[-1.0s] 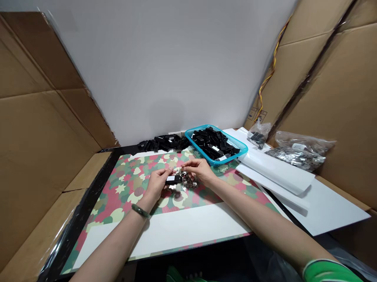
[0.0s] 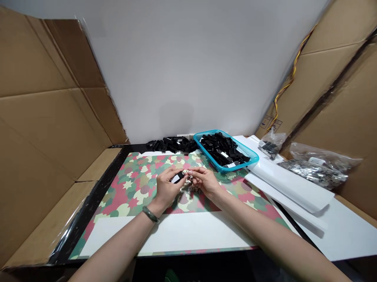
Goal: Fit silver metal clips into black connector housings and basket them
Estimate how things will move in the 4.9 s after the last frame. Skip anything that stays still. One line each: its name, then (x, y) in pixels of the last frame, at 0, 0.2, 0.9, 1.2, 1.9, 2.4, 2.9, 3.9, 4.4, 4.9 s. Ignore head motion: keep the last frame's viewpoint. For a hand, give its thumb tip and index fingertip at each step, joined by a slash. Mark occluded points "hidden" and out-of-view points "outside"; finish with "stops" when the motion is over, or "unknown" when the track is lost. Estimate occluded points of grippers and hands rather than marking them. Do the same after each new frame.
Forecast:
black connector housing with white label: (177, 177) (177, 177) (183, 174) (185, 177) (185, 175) (186, 175) (185, 176) (194, 178) stops

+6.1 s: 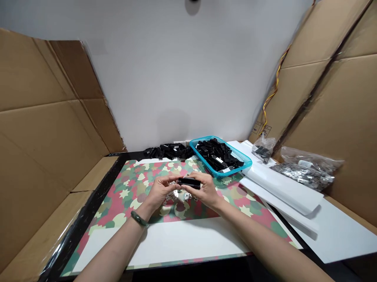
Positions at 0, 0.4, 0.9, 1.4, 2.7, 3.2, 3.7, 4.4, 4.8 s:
black connector housing with white label: (190, 183) (189, 188) (189, 189) (187, 188) (183, 183) (177, 176) (176, 176) (163, 176) (165, 177)
left hand: (182, 184)/(182, 175) (181, 183)/(183, 177) (182, 184)/(183, 177) (181, 182)/(182, 177) (175, 178)/(176, 182) (168, 171)/(168, 174) (167, 172)/(166, 174) (172, 174)/(171, 169) (173, 175)/(172, 171)
right hand: (182, 185)/(184, 183) (183, 188)/(182, 185) (184, 188)/(180, 185) (183, 187)/(180, 184) (181, 180)/(181, 179) (187, 174)/(187, 173) (185, 176)/(187, 173) (173, 186)/(173, 186) (176, 189)/(176, 189)

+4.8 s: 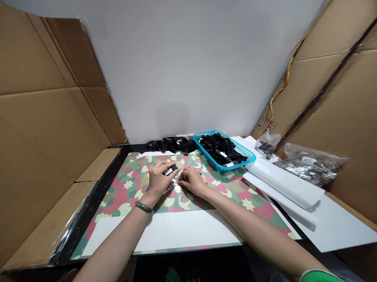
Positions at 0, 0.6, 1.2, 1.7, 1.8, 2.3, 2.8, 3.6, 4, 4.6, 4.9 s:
black connector housing with white label: (170, 170) (169, 172) (175, 177) (180, 182) (181, 182) (185, 183) (183, 179) (185, 178) (186, 171) (189, 175) (189, 176)
left hand: (178, 168)/(176, 164) (176, 169)/(176, 166) (180, 166)/(179, 170) (184, 170)/(183, 174) (185, 171)/(183, 175) (186, 173)/(185, 175) (180, 170)/(180, 170) (180, 170)/(180, 171) (184, 172)/(182, 167) stops
right hand: (180, 182)/(180, 182) (178, 176)/(179, 176) (183, 170)/(184, 168) (185, 170)/(184, 170) (185, 171)/(184, 171) (185, 172)/(183, 169) (186, 169)/(184, 173) (189, 168)/(184, 174) (187, 171)/(183, 172) (186, 177)/(184, 172) (186, 177)/(181, 171)

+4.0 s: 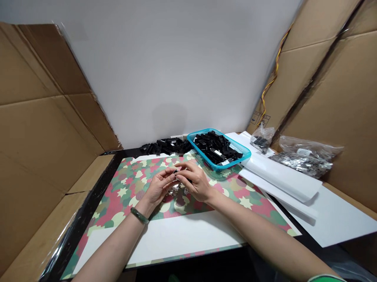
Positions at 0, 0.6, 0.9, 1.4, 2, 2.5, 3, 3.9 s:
black connector housing with white label: (178, 174) (182, 178) (182, 179) (182, 181) (181, 182) (180, 183) (181, 179) (180, 177)
left hand: (177, 175)/(175, 170) (175, 175)/(174, 169) (175, 176)/(174, 170) (174, 175)/(173, 170) (169, 169)/(174, 172) (172, 175)/(172, 170) (172, 171)/(171, 172) (174, 171)/(173, 174)
right hand: (179, 174)/(175, 176) (178, 180)/(176, 175) (179, 181)/(172, 175) (177, 181)/(172, 175) (178, 182)/(171, 177) (178, 184)/(170, 180) (176, 179)/(172, 176) (178, 170)/(178, 179)

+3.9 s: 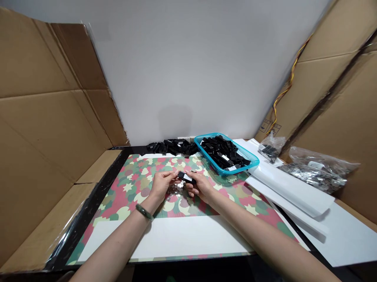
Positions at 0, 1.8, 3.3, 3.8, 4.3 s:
black connector housing with white label: (187, 178) (227, 138) hidden hidden hidden
black connector housing with white label: hidden hidden (186, 155) (175, 171) (178, 171)
left hand: (181, 171)/(179, 174) (129, 199)/(135, 194) (168, 172)/(169, 174) (175, 175)/(175, 168) (176, 175)/(175, 167)
right hand: (185, 171)/(184, 180) (225, 142)/(226, 138) (185, 156)/(184, 151) (182, 166)/(183, 167) (186, 167)/(185, 166)

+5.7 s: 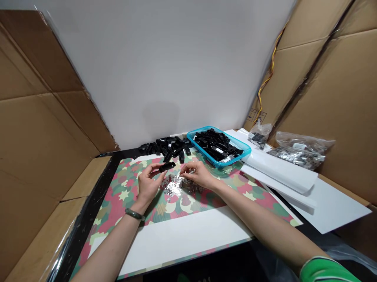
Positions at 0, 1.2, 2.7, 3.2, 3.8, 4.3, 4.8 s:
black connector housing with white label: (167, 167) (176, 168) (184, 172) (180, 173) (180, 178) (181, 183) (182, 182)
small silver metal clip: (179, 174) (172, 178) hidden hidden hidden hidden hidden
left hand: (167, 170)/(163, 166) (174, 177)/(172, 175) (176, 174)/(178, 172) (177, 177)/(176, 170) (174, 176)/(177, 169) stops
right hand: (180, 174)/(181, 176) (173, 176)/(175, 180) (181, 169)/(178, 172) (181, 168)/(179, 166) (177, 183)/(172, 179) stops

